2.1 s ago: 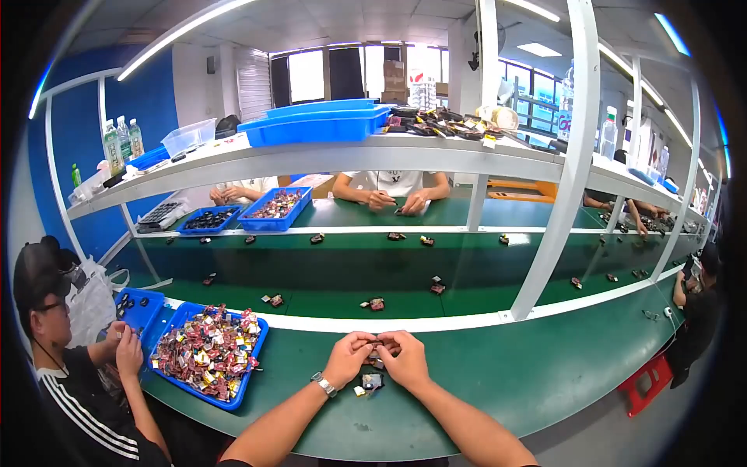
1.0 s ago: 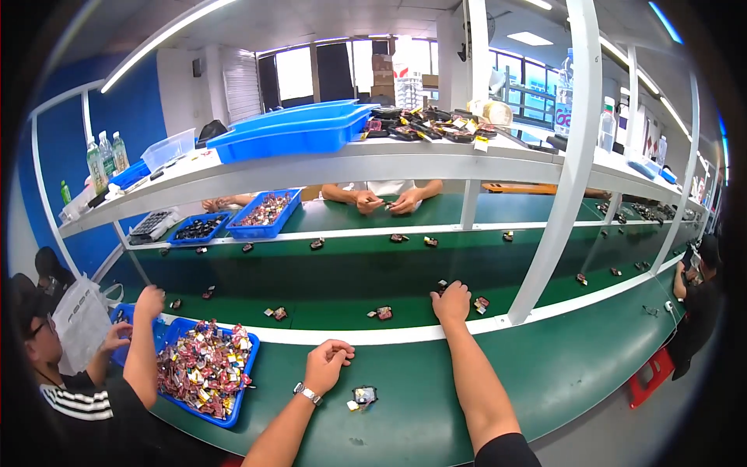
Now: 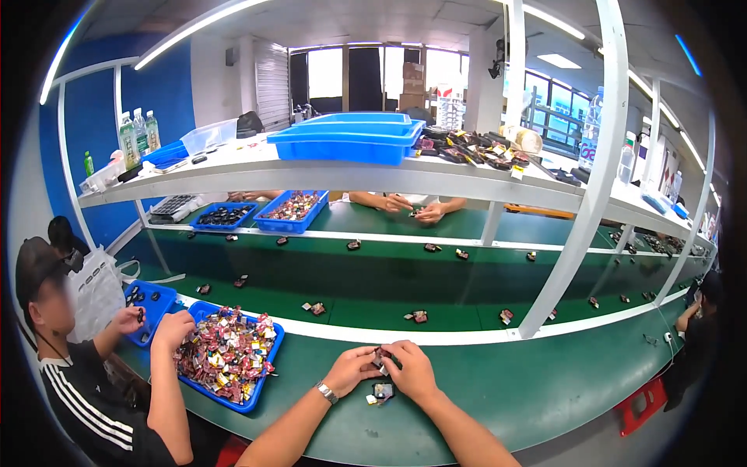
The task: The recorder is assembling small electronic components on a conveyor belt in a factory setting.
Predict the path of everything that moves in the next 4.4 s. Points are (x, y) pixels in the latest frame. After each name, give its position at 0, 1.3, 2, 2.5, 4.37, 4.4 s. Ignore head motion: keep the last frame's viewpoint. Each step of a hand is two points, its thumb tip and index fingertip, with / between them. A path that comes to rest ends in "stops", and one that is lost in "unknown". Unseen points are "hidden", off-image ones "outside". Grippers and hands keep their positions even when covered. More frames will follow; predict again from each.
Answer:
left hand: (372, 354)/(382, 351) (378, 369)/(386, 354) (374, 362)/(382, 353) (375, 360)/(380, 352) stops
right hand: (385, 360)/(386, 347) (389, 368)/(388, 363) (382, 369)/(380, 363) (381, 368)/(380, 359) stops

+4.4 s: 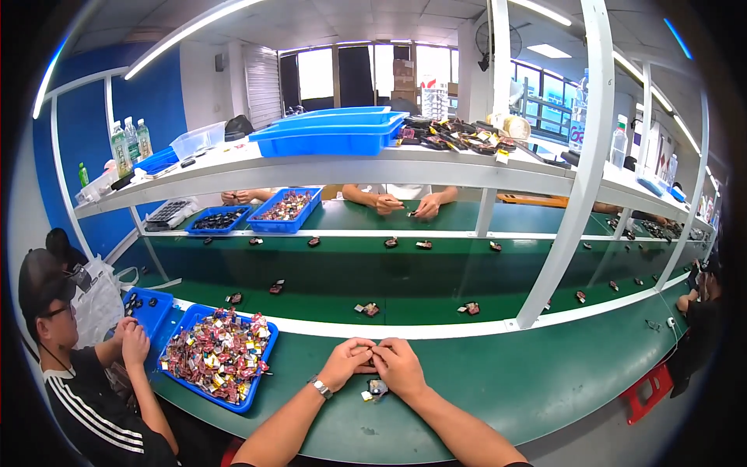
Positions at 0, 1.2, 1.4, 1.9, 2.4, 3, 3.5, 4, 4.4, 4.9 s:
small black electronic module: (372, 353) (437, 315) stops
small black electronic module: (472, 308) (483, 305) (486, 306) (386, 353) (368, 355) (373, 357) stops
right hand: (376, 358)/(375, 350) (480, 308)/(492, 294) (483, 311)/(498, 297) (394, 362)/(395, 328) (384, 361)/(376, 346) (384, 364)/(385, 359) (384, 362)/(384, 358) (379, 362)/(377, 357) stops

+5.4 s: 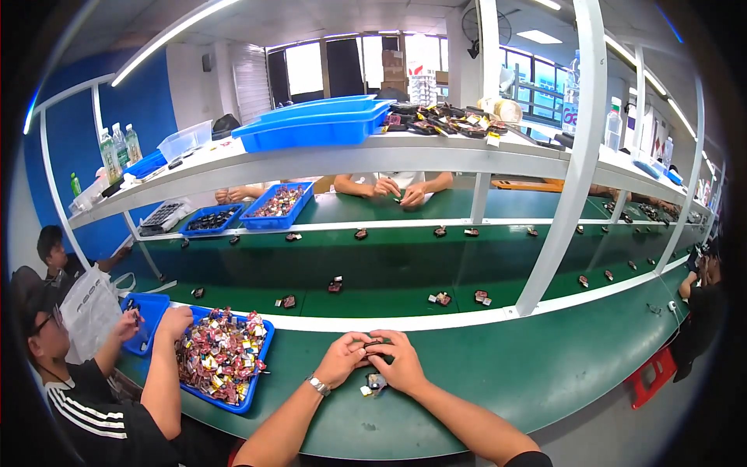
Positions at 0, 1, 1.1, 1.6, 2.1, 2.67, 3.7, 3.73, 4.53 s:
small black electronic module: (372, 346) (362, 351) (363, 351) (369, 348) (405, 345) (428, 303) (482, 301) stops
small black electronic module: (442, 299) (442, 299) (442, 299) (442, 299) (442, 299) (442, 299) (374, 360) (369, 362) (367, 350)
right hand: (372, 357)/(369, 349) (373, 352)/(373, 345) (374, 351)/(374, 345) (376, 349)/(377, 341) (370, 349)/(371, 340) (428, 296)/(431, 294) (386, 363)/(380, 330) (385, 364)/(378, 331) (380, 350)/(375, 341)

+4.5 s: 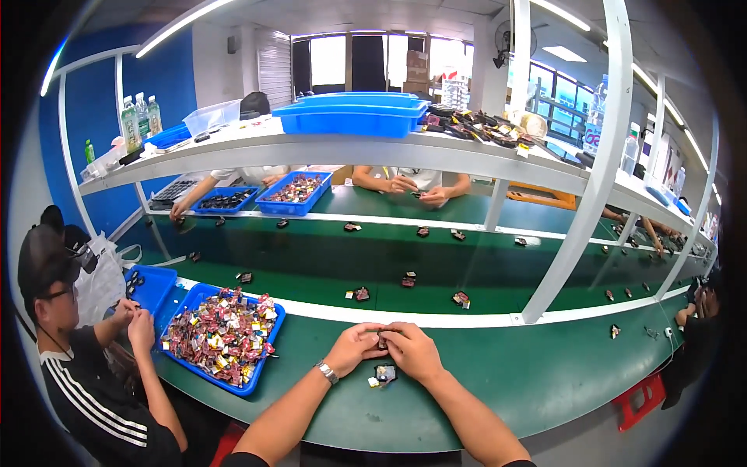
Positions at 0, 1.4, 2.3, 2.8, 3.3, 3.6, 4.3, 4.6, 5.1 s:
small black electronic module: (383, 340) (393, 343) (400, 338) (404, 334) (399, 338) (396, 341) (404, 339) (410, 331) (516, 302)
right hand: (390, 343)/(386, 334) (387, 348)/(385, 342) (383, 350)/(380, 341) (382, 350)/(378, 340) (386, 343)/(386, 336) (386, 344)/(387, 336) (385, 341)/(386, 333) (395, 333)/(396, 326) (470, 290)/(482, 289)

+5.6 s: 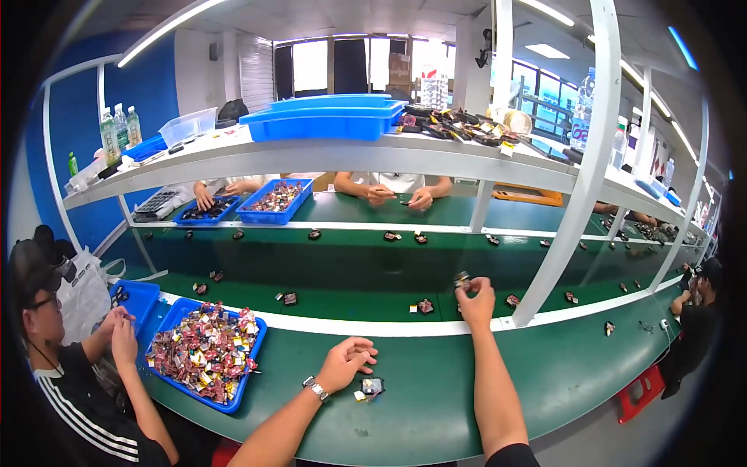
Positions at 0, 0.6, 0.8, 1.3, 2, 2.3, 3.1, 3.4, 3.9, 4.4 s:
small black electronic module: (463, 283) (355, 388) (354, 378) (368, 364) (374, 362) (375, 361) (376, 356) (378, 355) (377, 351) (370, 356)
right hand: (460, 291)/(473, 285) (381, 368)/(375, 348) (384, 358)/(375, 340) (376, 365)/(375, 358) (371, 365)/(370, 359) (371, 361)/(370, 355) (366, 363)/(363, 355) (367, 362)/(365, 354) (369, 358)/(366, 349) (369, 357)/(370, 350)

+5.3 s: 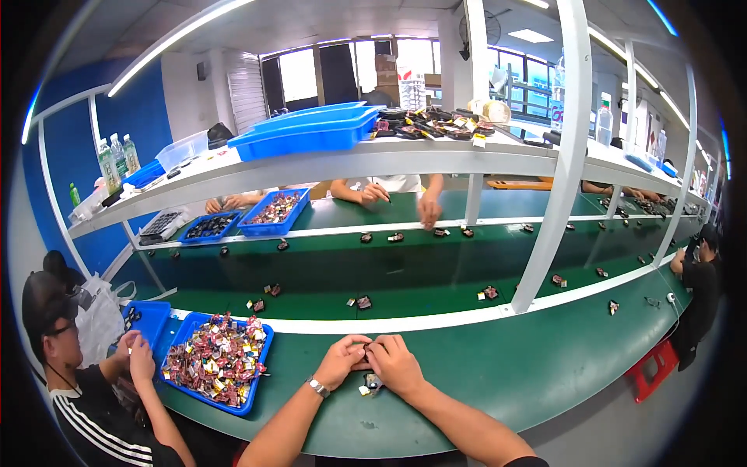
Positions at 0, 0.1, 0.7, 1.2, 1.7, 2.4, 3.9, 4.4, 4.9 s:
small black electronic module: (368, 348) (369, 347) (379, 338) (424, 307) stops
small black electronic module: (490, 293) (490, 293) (490, 293) (480, 295) (476, 295) (350, 365) (360, 354) (372, 348) (380, 345)
right hand: (371, 354)/(372, 348) (372, 354)/(374, 349) (377, 343)/(379, 331) (485, 289)/(491, 277) (485, 292)/(485, 280) (389, 362)/(371, 338) (379, 363)/(376, 359) (374, 360)/(373, 355) (374, 358)/(371, 351)

